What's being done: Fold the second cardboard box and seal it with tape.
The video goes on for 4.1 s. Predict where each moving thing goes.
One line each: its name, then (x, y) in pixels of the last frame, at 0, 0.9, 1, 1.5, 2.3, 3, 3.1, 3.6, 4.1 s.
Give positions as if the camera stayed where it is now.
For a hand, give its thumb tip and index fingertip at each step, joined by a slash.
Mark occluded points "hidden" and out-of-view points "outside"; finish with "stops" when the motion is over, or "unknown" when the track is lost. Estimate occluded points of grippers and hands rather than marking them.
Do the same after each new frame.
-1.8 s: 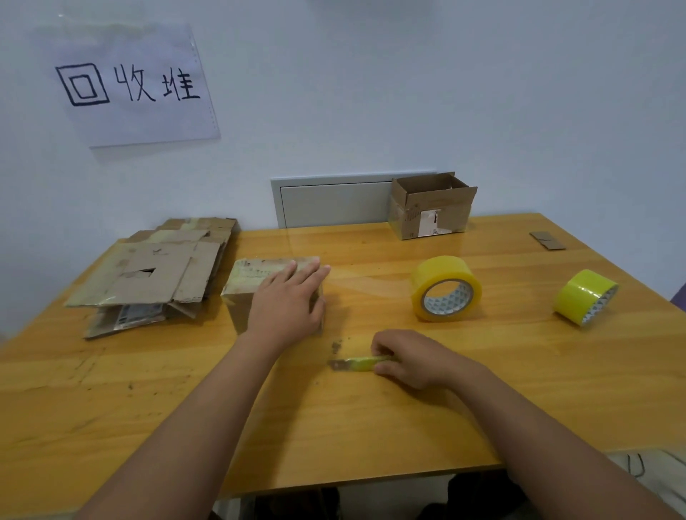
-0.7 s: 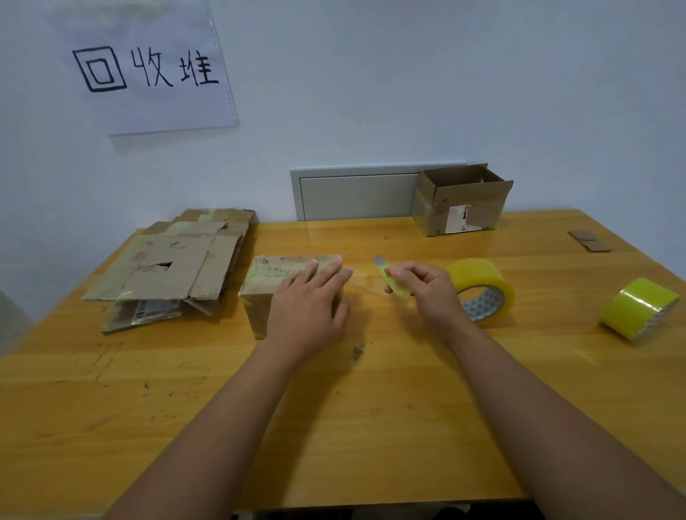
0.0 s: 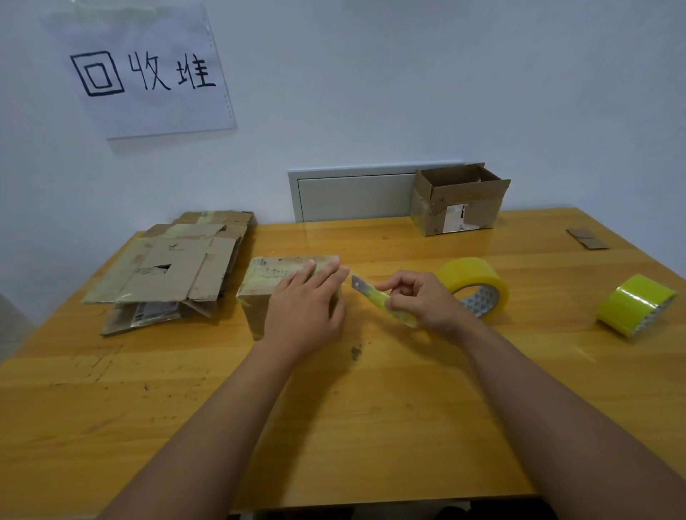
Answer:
blade with yellow-wrapped handle: (384, 301) (403, 354) (400, 367) stops
left hand: (344, 294)/(345, 262) (343, 295)/(344, 261) (343, 296)/(345, 262) (343, 295)/(346, 262) (342, 300)/(353, 273) (330, 298)/(340, 270) (323, 299)/(335, 270) (330, 296)/(335, 267) (329, 296)/(335, 266)
right hand: (386, 304)/(376, 293) (407, 355)/(400, 344) (407, 368)/(400, 362) (386, 275)/(376, 275) (369, 282)/(370, 287) (374, 286)/(378, 291) (380, 286)/(384, 292) (361, 328)/(367, 329) (354, 334)/(363, 316)

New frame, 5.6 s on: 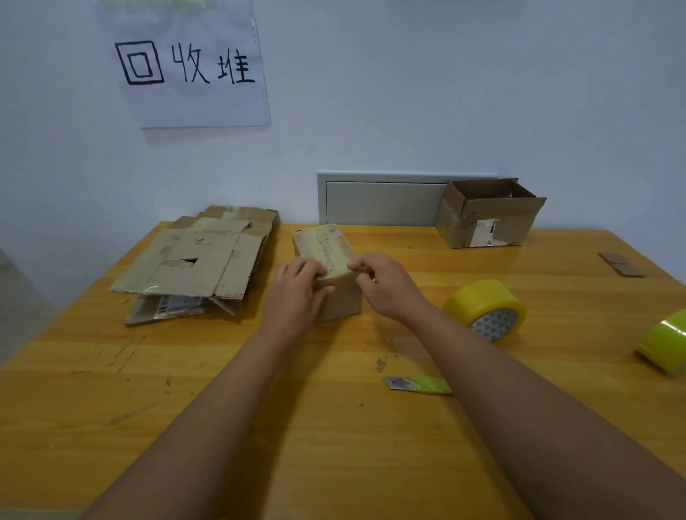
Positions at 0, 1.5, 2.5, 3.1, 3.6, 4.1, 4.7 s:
small taped cardboard box: (326, 270) (330, 270) (344, 271) stops
amber-yellow packing tape roll: (485, 311) (485, 311) (476, 315) (487, 329) (458, 326) (434, 283) (418, 289)
left hand: (333, 287)/(324, 273) (324, 280)/(326, 277) (337, 287)/(342, 270) (337, 288)/(343, 268) (341, 288)/(349, 268) (338, 288)/(344, 259) (350, 286)/(349, 301)
right hand: (360, 273)/(348, 266) (350, 276)/(347, 260) (411, 281)/(447, 293) (447, 286)/(446, 294) (401, 300)/(415, 283) (390, 249)/(407, 249) (389, 253)/(400, 250)

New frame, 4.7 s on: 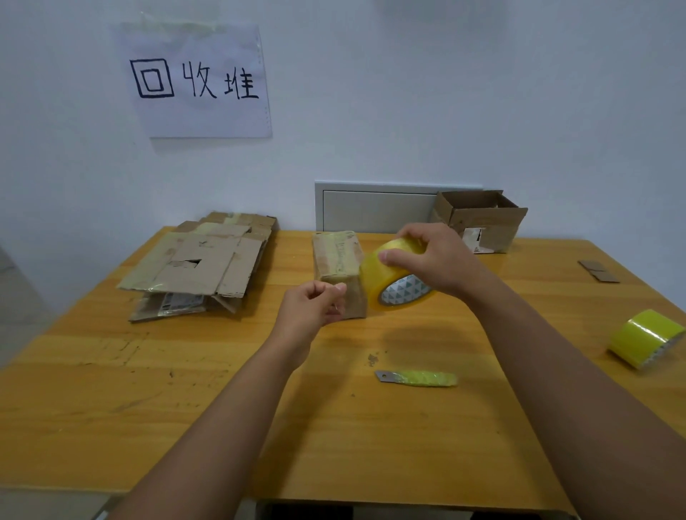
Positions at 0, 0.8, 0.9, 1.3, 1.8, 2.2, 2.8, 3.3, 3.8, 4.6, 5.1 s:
small taped cardboard box: (340, 271) (340, 271) (340, 271) (340, 271) (340, 271) (340, 271) (343, 271) (344, 269) (343, 271) (320, 277) (311, 281)
amber-yellow packing tape roll: (398, 272) (406, 264) (405, 262) (417, 273) (408, 278) (403, 283) (396, 291) (392, 298) (405, 305) (431, 307) (445, 307)
left hand: (343, 283)/(343, 297) (327, 261)/(329, 267) (323, 257)/(328, 265) (314, 259)/(317, 268) (315, 264)/(313, 272) (315, 269)/(312, 278) (325, 270)/(317, 258) (357, 292)/(354, 263) (357, 290)/(355, 266) (336, 295)/(332, 267) (335, 304)/(325, 278)
right hand: (378, 252)/(389, 250) (391, 245)/(399, 242) (390, 243)/(397, 240) (393, 259)/(405, 254) (379, 268)/(395, 266) (376, 274)/(391, 271) (370, 279)/(367, 259) (364, 280)/(374, 261) (417, 309)/(414, 277) (445, 307)/(450, 289) (456, 310)/(493, 288)

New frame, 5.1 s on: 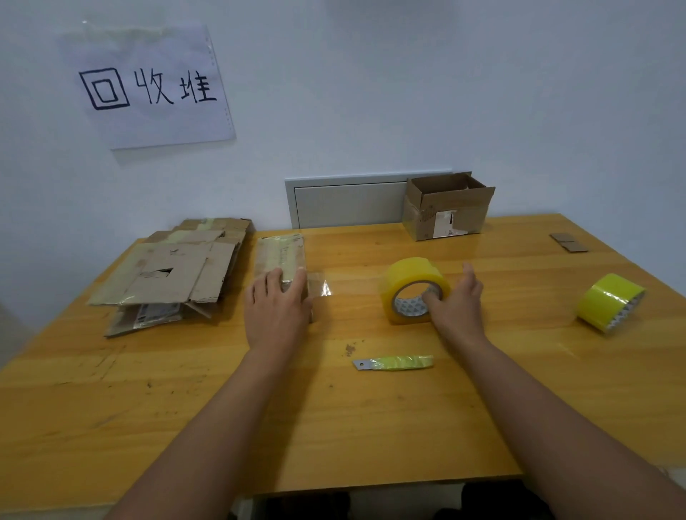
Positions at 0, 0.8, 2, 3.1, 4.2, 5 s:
blade with yellow-wrapped handle: (393, 363) (369, 325) (339, 296) (344, 288) (357, 279) (353, 363)
amber-yellow packing tape roll: (415, 291) (399, 286) stops
left hand: (308, 299)/(296, 274) (300, 305)/(298, 268) (294, 295)/(291, 271) (294, 291)/(293, 267) (296, 288)/(294, 262) (288, 301)/(293, 267)
right hand: (428, 292)/(463, 267) (360, 331)/(364, 322) (338, 294)/(329, 284) (344, 285)/(333, 280) (354, 276)/(343, 270) (344, 325)/(348, 311)

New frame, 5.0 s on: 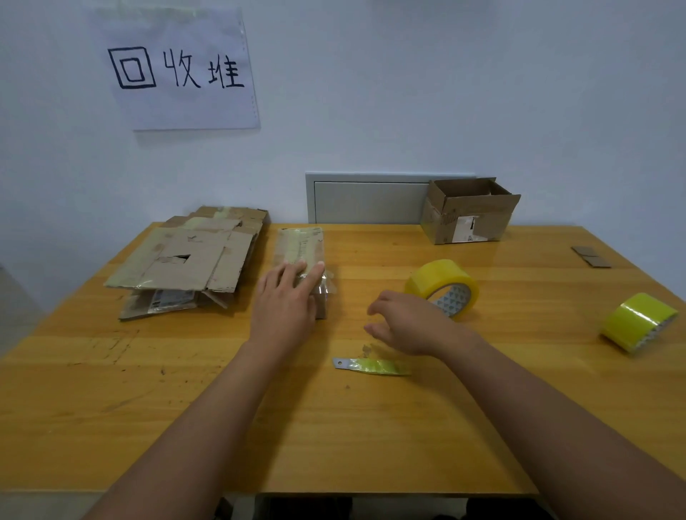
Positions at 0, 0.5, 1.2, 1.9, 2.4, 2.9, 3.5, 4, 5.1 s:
left hand: (307, 298)/(314, 263) (307, 301)/(315, 262) (302, 301)/(308, 267) (304, 287)/(303, 277) (301, 298)/(302, 278) (284, 295)/(296, 273) (296, 299)/(301, 281) (329, 297)/(305, 288) (341, 304)/(322, 278)
right hand: (364, 326)/(368, 311) (354, 303)/(357, 295) (341, 274)/(331, 272) (331, 287)/(329, 276) (330, 292)/(331, 279) (344, 291)/(332, 276) (347, 288)/(334, 281) (351, 283)/(327, 264) (346, 290)/(337, 260)

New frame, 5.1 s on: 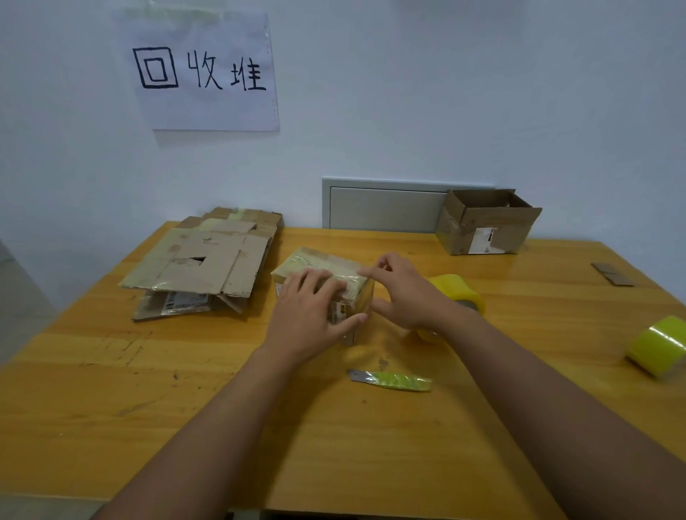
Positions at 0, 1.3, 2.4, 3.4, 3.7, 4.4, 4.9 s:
small taped cardboard box: (324, 292) (336, 284) stops
amber-yellow packing tape roll: (450, 306) (458, 312) (445, 274) (434, 303) (420, 295) (410, 305) (401, 315)
left hand: (361, 315)/(340, 287) (354, 305)/(347, 286) (382, 277)/(391, 293) (318, 268)/(318, 287) (303, 263)/(294, 260) (309, 276)/(297, 276) (312, 285)/(312, 285)
right hand: (365, 300)/(356, 269) (414, 309)/(424, 285) (428, 253)/(434, 240) (402, 305)/(403, 260) (387, 267)/(386, 250) (382, 282)/(381, 271) (378, 294)/(377, 281)

